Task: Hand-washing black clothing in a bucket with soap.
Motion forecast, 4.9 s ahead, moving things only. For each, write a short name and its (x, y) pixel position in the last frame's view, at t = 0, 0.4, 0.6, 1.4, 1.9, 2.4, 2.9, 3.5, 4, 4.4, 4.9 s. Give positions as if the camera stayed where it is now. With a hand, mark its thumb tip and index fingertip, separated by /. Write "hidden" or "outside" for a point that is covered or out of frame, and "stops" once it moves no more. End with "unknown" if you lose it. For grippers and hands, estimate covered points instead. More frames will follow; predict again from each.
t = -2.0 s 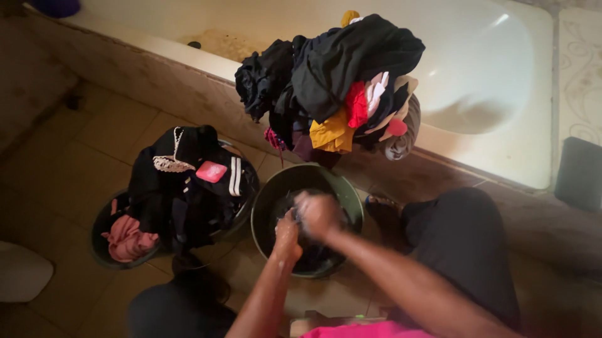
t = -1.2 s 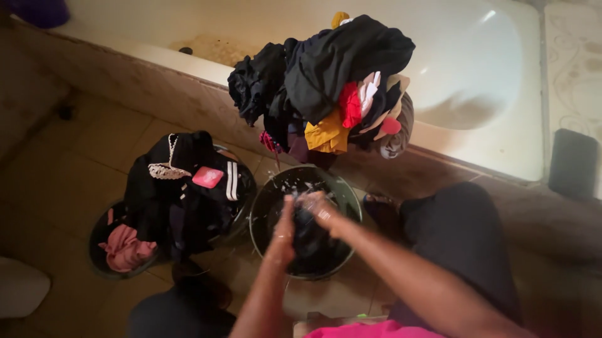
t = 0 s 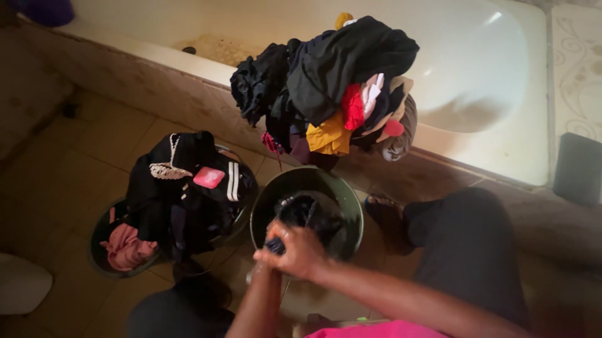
black garment with white lettering: (293, 228) (296, 240) (300, 234) (299, 245) (297, 235) (299, 222) (298, 235) (292, 230) (308, 226) (291, 238) (304, 237)
left hand: (285, 213)/(290, 204) (275, 208)/(296, 216) (287, 217)/(292, 216) (274, 207)/(282, 218) (284, 205)/(291, 203) (282, 195)/(279, 201) (277, 202)/(286, 209) (274, 198)/(291, 209) (295, 207)/(306, 216) (285, 206)/(294, 204) (277, 208)/(286, 207)
right hand: (262, 253)/(272, 234) (280, 222)/(289, 214) (267, 247)/(274, 238) (276, 226)/(277, 222) (278, 227)/(284, 233) (291, 200)/(299, 183) (289, 206)/(290, 216) (269, 234)/(278, 229) (293, 194)/(308, 192) (267, 247)/(285, 238) (298, 192)/(306, 206)

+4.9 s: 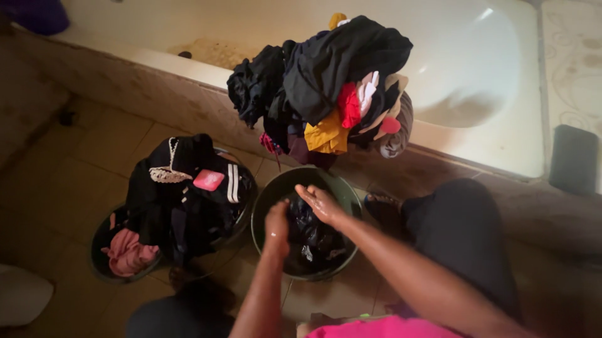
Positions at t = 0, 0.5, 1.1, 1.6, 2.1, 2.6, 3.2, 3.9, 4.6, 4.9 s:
black garment with white lettering: (309, 230) (296, 211) (294, 211) (308, 208) (307, 222) (298, 217) (306, 219) (294, 225) (315, 215) (287, 228)
left hand: (282, 201)/(291, 201) (293, 219)/(283, 213) (291, 216)/(293, 220) (282, 198)/(287, 201) (290, 207)/(299, 214) (295, 218)/(299, 220) (280, 196)/(276, 202) (290, 198)/(298, 195) (304, 189)/(298, 204) (281, 189)/(290, 195)
right hand: (302, 186)/(310, 200) (315, 230)/(302, 218) (309, 226)/(309, 224) (320, 192)/(316, 185) (323, 230)/(316, 220) (304, 231)/(302, 229) (326, 214)/(317, 190) (276, 235)/(278, 221) (306, 192)/(303, 178) (274, 239)/(276, 225)

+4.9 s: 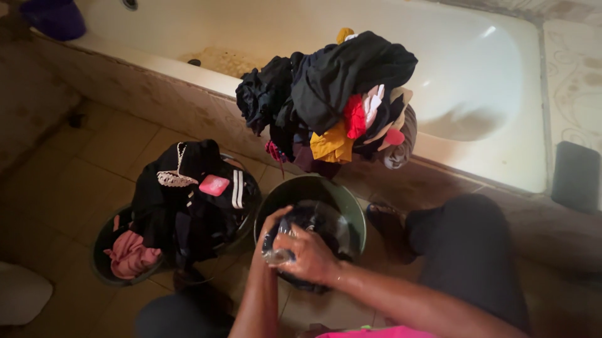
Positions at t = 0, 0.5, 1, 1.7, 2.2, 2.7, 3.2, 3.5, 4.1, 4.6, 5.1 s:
black garment with white lettering: (290, 244) (308, 232) (288, 240) (320, 235) (312, 247) (317, 211) (304, 235) (314, 222) (303, 242) (308, 232) (313, 231)
left hand: (283, 203)/(293, 210) (296, 208)/(307, 209) (278, 214)/(291, 217) (311, 208)/(312, 207) (302, 222)/(321, 234) (319, 214)/(312, 206) (291, 212)/(299, 216) (301, 210)/(295, 205) (288, 205)/(296, 204) (293, 203)/(299, 202) (289, 212)/(283, 207)
right hand: (277, 257)/(279, 242) (298, 204)/(314, 221) (279, 249)/(282, 222) (302, 199)/(303, 216) (294, 231)/(292, 234) (325, 195)/(324, 212) (271, 261)/(284, 254) (316, 202)/(320, 222) (279, 254)/(293, 239) (305, 201)/(314, 216) (319, 190)/(320, 177)

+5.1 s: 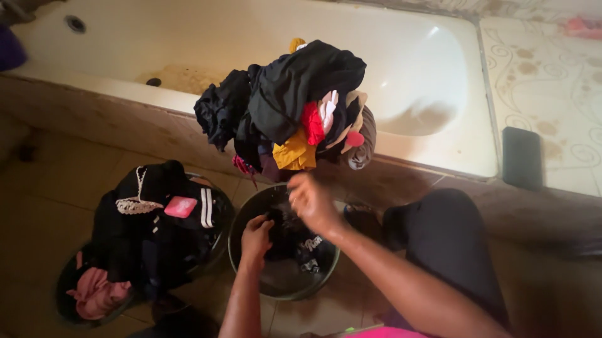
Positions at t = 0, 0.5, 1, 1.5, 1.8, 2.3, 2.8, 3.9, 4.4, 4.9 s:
black garment with white lettering: (293, 239) (309, 246) (308, 241) (309, 243) (308, 242) (308, 243) (310, 241) (307, 238) (285, 226) (297, 252)
pale pink garment: (327, 110) (327, 110) (327, 110) (327, 110) (327, 110) (318, 127) (339, 132) (333, 135) stops
left hand: (268, 223)/(261, 218) (279, 221)/(285, 221) (279, 221)/(286, 222) (283, 222)/(287, 222) (281, 221)/(287, 221) (281, 221)/(288, 222) (283, 221)/(289, 221) (278, 220)/(284, 221) (263, 227)/(266, 225) (262, 234)/(270, 233)
right hand: (292, 198)/(292, 185) (314, 144)/(314, 142) (309, 133)/(322, 136) (278, 159)/(274, 136) (289, 152)/(282, 136) (325, 125)/(332, 114) (351, 111)/(341, 117) (345, 114)/(339, 126) (284, 239)/(282, 235) (283, 229)/(281, 238)

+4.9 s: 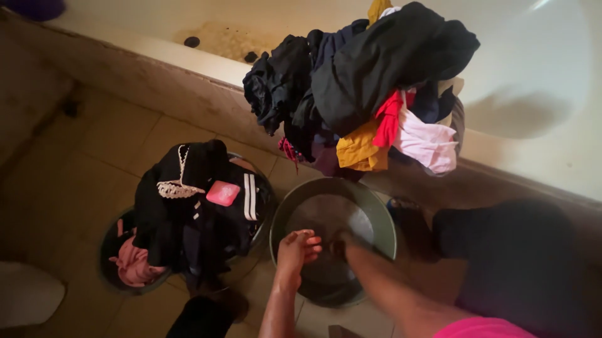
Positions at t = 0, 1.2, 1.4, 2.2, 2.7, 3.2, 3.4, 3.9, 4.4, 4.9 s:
black garment with white lettering: (334, 248) (315, 238) (326, 237) (327, 234) (333, 231) (325, 244) (324, 244) (318, 217) (303, 248) (326, 242)
left hand: (304, 234)/(311, 232) (307, 219)/(313, 219) (321, 229)/(320, 218) (283, 211)/(287, 210) (315, 216)/(328, 218) (300, 214)/(312, 220) (303, 215)/(321, 216) (277, 211)/(272, 197) (300, 234)/(311, 227) (322, 229)/(317, 218)
right hand: (320, 222)/(317, 230) (310, 228)/(322, 241) (336, 201)/(336, 200) (336, 192)/(321, 202) (324, 208)/(328, 216) (314, 226)/(319, 234) (325, 204)/(337, 212) (346, 171)/(338, 181) (294, 255)/(285, 230) (315, 216)/(323, 221)

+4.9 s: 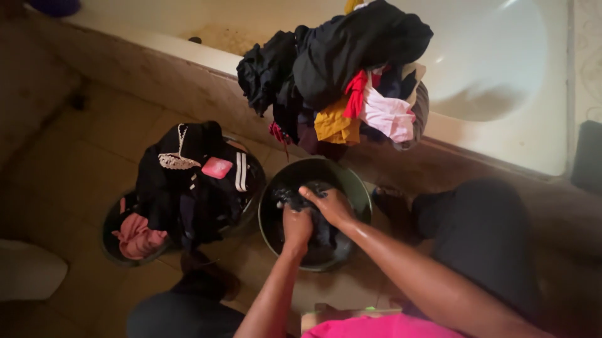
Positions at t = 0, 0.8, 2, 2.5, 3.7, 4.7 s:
black garment with white lettering: (310, 216) (298, 219) (308, 225) (315, 208) (308, 201) (312, 214)
left hand: (307, 205)/(304, 196) (289, 200)/(295, 203) (295, 195)/(305, 198) (287, 190)/(298, 213) (296, 209)/(301, 209) (298, 212)/(308, 205)
right hand: (300, 190)/(308, 197) (283, 213)/(292, 216) (292, 199)/(304, 208) (305, 180)/(296, 171) (299, 212)/(300, 206) (281, 240)/(281, 233)

